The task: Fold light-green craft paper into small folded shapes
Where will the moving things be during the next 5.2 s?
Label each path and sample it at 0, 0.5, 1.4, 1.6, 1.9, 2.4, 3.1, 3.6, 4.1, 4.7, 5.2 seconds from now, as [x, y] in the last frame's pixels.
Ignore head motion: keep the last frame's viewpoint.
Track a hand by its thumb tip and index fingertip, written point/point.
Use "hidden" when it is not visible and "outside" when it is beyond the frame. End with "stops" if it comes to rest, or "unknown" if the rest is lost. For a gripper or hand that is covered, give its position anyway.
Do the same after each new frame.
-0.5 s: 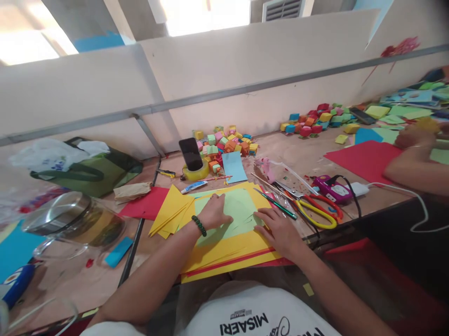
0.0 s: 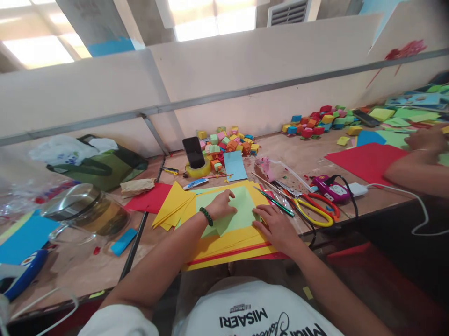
light-green square paper sheet: [230, 209] [230, 209] [230, 212] [228, 210] [227, 210] [226, 209] [222, 205] [225, 217] [218, 216] [217, 217] [219, 206]
light-green paper strips: [228, 209] [165, 214] [160, 221] stops
left hand: [235, 210]/[234, 197] [170, 210]/[165, 195] [234, 236]/[237, 240] [227, 231]/[228, 238] [220, 220]/[216, 226] [219, 218]/[214, 225] [217, 199]/[206, 209] [217, 204]/[199, 210] [208, 205]/[193, 214] [204, 210]/[201, 223] [200, 205]/[200, 217]
right hand: [255, 220]/[251, 212] [253, 227]/[253, 219] [259, 227]/[255, 232] [255, 230]/[251, 221] [252, 206]/[253, 205] [240, 209]/[249, 204] [246, 177]/[245, 166] [239, 176]/[246, 163] [237, 169]/[246, 156] [242, 167]/[248, 157] [250, 161]/[251, 158]

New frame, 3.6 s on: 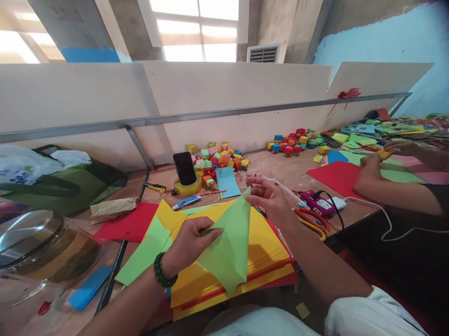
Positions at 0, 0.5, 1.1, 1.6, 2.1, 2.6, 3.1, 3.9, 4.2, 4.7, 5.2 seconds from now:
light-green square paper sheet: [230, 243] [222, 243] [222, 245] [225, 233] [221, 220] [221, 221] [234, 218] [225, 196] [214, 202] [225, 235] [231, 227]
left hand: [221, 228]/[201, 237] [211, 230]/[194, 243] [208, 237]/[204, 253] [206, 233]/[205, 247] [212, 240]/[219, 239] [210, 240]/[219, 243] [212, 231]/[205, 248] [207, 211]/[210, 209] [210, 227]/[214, 221] [223, 275]/[227, 257] [223, 236]/[218, 244]
right hand: [245, 197]/[247, 182] [244, 190]/[248, 175] [249, 188]/[251, 177] [259, 182]/[256, 179] [252, 194]/[248, 191] [258, 186]/[252, 187] [257, 208]/[242, 190] unknown

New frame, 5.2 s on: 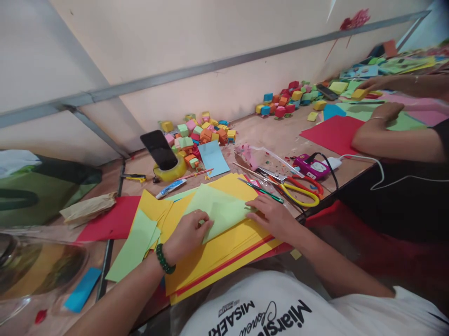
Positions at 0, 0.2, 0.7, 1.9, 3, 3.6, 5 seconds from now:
light-green square paper sheet: [219, 209] [219, 209] [219, 207] [210, 193] [206, 220] stops
left hand: [211, 221]/[207, 229] [211, 217]/[205, 225] [210, 214]/[202, 223] [213, 235]/[215, 209] [218, 247]/[220, 232] [227, 247]/[222, 227] [225, 238]/[219, 233]
right hand: [248, 213]/[246, 206] [248, 208]/[249, 200] [248, 215]/[246, 201] [246, 207]/[240, 201] [256, 230]/[236, 219] [245, 250]/[235, 229] [242, 241]/[235, 222]

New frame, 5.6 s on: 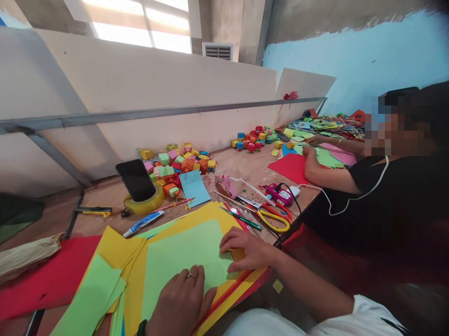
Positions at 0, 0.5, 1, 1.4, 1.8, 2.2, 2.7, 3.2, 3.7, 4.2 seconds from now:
left hand: [208, 281]/[202, 272] [208, 281]/[203, 269] [207, 285]/[204, 272] [208, 285]/[205, 272] [209, 284]/[204, 271] [209, 284]/[203, 270] [209, 284]/[203, 270] [209, 285]/[203, 269] [210, 283]/[204, 270] [217, 290]/[207, 269]

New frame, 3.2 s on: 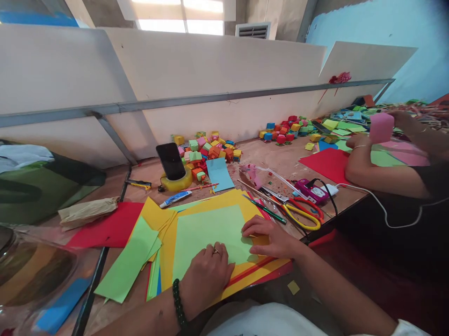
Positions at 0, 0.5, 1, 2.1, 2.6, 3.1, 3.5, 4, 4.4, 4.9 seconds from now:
light-green square paper sheet: [210, 238] [210, 238] [210, 238] [210, 238] [210, 238] [212, 235] [213, 238] [212, 232] [212, 228] [208, 234]
left hand: [229, 260]/[224, 246] [230, 259]/[225, 246] [236, 266]/[228, 247] [234, 264]/[227, 245] [231, 261]/[224, 249] [238, 268]/[228, 248] [242, 274]/[233, 253] [224, 253]/[224, 265] [215, 242]/[206, 254] [212, 239]/[198, 247]
right hand: [249, 252]/[243, 240] [249, 251]/[244, 239] [251, 250]/[245, 239] [254, 260]/[244, 251] [254, 271]/[245, 253] [261, 269]/[243, 251] [253, 258]/[246, 261] [245, 238]/[240, 232] [235, 227]/[238, 225] [222, 226]/[227, 214]

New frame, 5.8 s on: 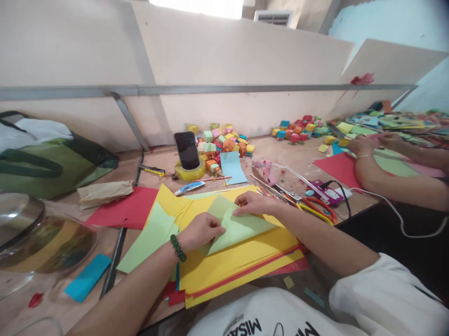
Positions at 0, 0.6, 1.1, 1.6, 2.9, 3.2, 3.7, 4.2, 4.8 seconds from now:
light-green square paper sheet: [235, 227] [233, 229] [230, 227] [231, 190] [257, 206] [257, 206] [257, 207] [255, 206] [251, 208]
left hand: [227, 230]/[213, 239] [231, 213]/[230, 188] [235, 209]/[229, 212] [222, 181]/[221, 181] [244, 196]/[235, 198] [243, 196]/[235, 200] [242, 199]/[236, 204] [239, 199]/[234, 206] [233, 198]/[228, 204]
right hand: [231, 216]/[237, 211] [235, 213]/[243, 213] [233, 209]/[242, 212] [284, 173]/[267, 161] [257, 198]/[267, 187] [257, 199]/[266, 190] [267, 192]/[272, 187] [305, 173]/[303, 177] [309, 178]/[306, 178]

